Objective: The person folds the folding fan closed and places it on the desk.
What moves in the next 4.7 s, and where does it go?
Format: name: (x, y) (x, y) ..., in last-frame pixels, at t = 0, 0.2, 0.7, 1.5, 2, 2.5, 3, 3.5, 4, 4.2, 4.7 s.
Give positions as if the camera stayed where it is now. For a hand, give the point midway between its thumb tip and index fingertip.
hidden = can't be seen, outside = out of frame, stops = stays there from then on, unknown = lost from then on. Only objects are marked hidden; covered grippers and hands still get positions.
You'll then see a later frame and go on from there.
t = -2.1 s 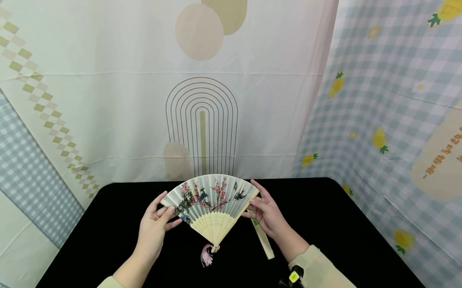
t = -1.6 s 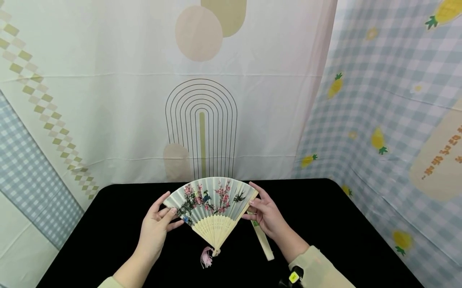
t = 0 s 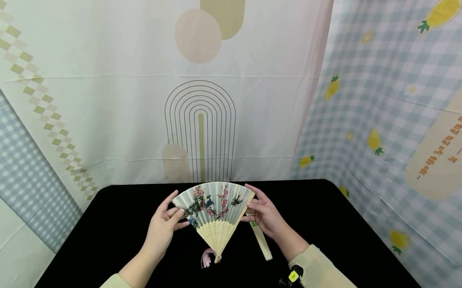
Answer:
left hand: (183, 199) (184, 200) (187, 199) (191, 200) (192, 201) (193, 202) (191, 201) (191, 199) (193, 199) (194, 199) (197, 201)
right hand: (247, 192) (246, 193) (243, 193) (241, 194) stops

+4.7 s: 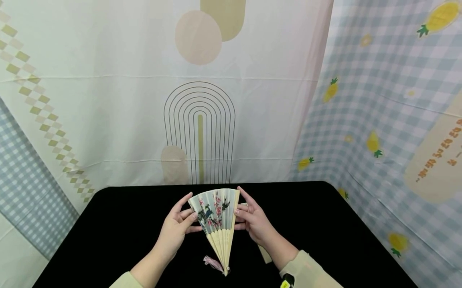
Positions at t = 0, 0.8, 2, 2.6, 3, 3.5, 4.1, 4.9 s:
floral folding fan with pink tassel: (219, 227) (217, 231) (217, 235) (217, 236) (217, 238) (216, 236) (211, 225) (208, 220)
left hand: (196, 203) (199, 207) (206, 206) (208, 207) (208, 207) (205, 207) (197, 200) (191, 196)
right hand: (239, 197) (234, 202) (230, 204) (229, 206) (228, 207) (224, 212) (221, 222) (218, 230)

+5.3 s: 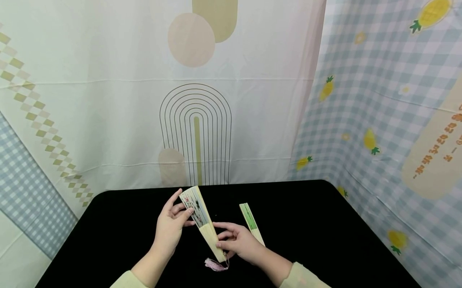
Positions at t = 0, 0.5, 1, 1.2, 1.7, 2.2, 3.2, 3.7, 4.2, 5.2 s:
floral folding fan with pink tassel: (204, 222) (204, 223) (205, 224) (206, 225) (206, 224) (206, 224) (207, 228) (207, 231) (206, 234) (207, 241)
left hand: (189, 199) (189, 198) (189, 198) (190, 198) (192, 198) (192, 198) (192, 201) (193, 205) (192, 211) (193, 222)
right hand: (215, 233) (215, 233) (214, 234) (215, 234) (215, 234) (217, 237) (218, 240) (218, 242) (216, 244) (215, 249)

